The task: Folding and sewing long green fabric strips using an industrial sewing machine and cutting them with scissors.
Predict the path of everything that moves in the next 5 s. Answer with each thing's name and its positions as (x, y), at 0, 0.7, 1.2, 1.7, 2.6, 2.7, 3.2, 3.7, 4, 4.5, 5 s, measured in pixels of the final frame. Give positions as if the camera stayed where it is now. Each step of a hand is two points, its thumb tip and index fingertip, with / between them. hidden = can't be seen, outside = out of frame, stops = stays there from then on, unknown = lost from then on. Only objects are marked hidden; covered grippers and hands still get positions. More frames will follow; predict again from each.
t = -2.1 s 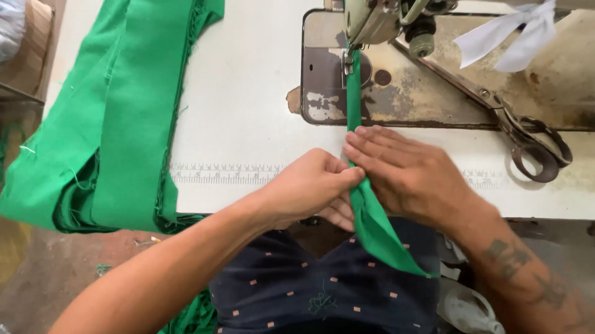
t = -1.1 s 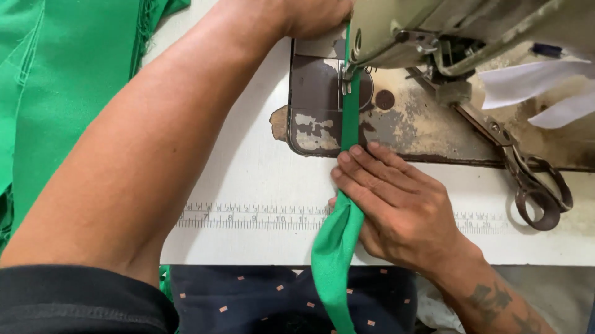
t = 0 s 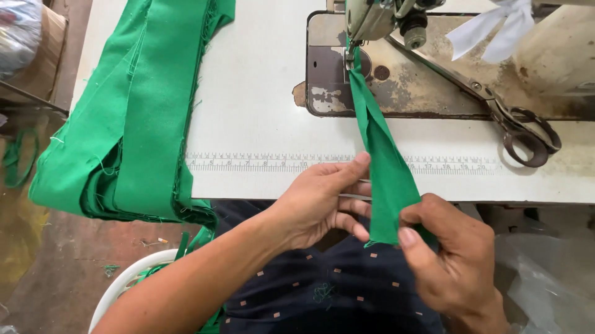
narrow folded green fabric strip: (381, 153) (370, 154) (364, 144) (366, 151) (362, 147) (362, 147) (361, 136) (358, 108) (359, 112) (366, 132) (361, 131)
left hand: (369, 156)/(383, 185) (367, 160)/(344, 170) (365, 143)/(362, 152) (364, 135)/(365, 152) (368, 149)/(359, 166) (368, 149)/(362, 166) (358, 145)/(374, 111) (349, 121)/(365, 99) (353, 131)/(370, 104) (346, 132)/(353, 110) (363, 169)/(360, 175)
right hand: (402, 227)/(399, 232) (365, 142)/(368, 147) (382, 144)/(382, 156) (384, 148)/(379, 170) (381, 142)/(371, 115) (370, 153)/(351, 122) (355, 177)/(351, 154) (361, 148)/(346, 135) (395, 175)/(372, 137) (376, 179)/(394, 198) (382, 176)/(381, 199)

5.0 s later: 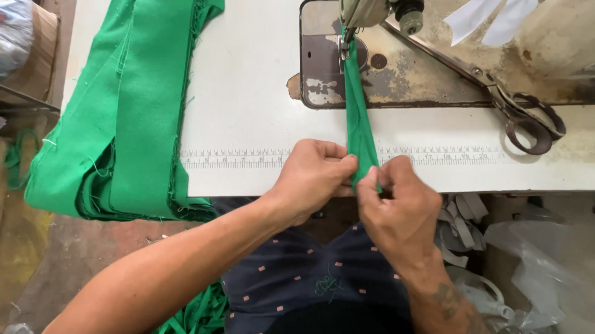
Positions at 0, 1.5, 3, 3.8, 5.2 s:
narrow folded green fabric strip: (358, 121) (354, 86) (356, 91) (353, 79) (352, 67)
left hand: (361, 160)/(359, 166) (347, 137)/(362, 111) (363, 127)/(363, 138) (362, 130)/(360, 148) (345, 12)/(331, 10)
right hand: (380, 166)/(379, 189) (361, 167)/(352, 148) (368, 135)/(381, 146) (372, 126)/(352, 103) (349, 115)/(347, 99)

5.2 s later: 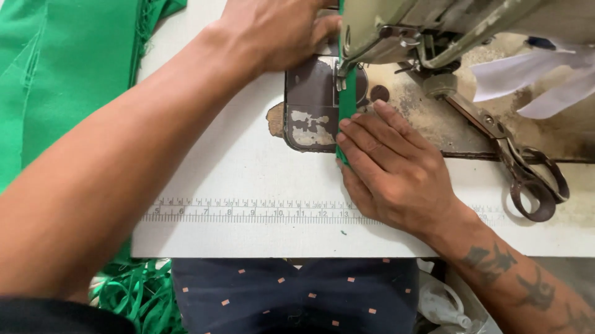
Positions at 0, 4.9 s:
narrow folded green fabric strip: (347, 93) outside
left hand: (343, 20)/(325, 12) (332, 40)/(339, 48)
right hand: (340, 159)/(339, 137) (479, 58)/(456, 44)

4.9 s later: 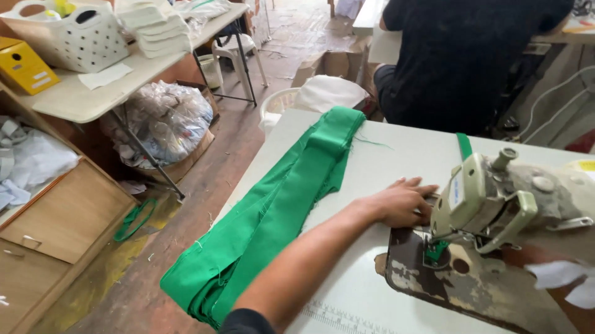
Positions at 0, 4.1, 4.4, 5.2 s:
narrow folded green fabric strip: (464, 148) (406, 327) (403, 315) (435, 282)
left hand: (425, 222)/(429, 227) (429, 301)/(438, 271) (423, 291)/(436, 268) (429, 292)/(443, 268)

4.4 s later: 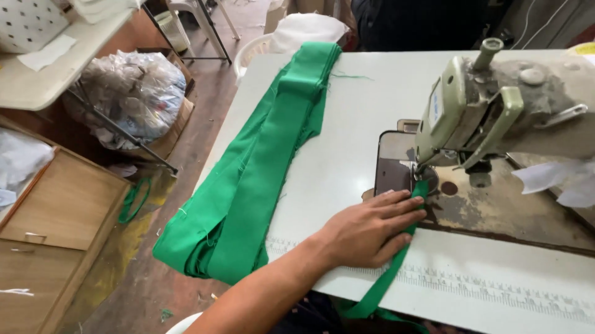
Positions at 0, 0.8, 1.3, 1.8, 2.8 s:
narrow folded green fabric strip: (394, 264) (425, 227) (418, 248) (421, 248) (421, 241)

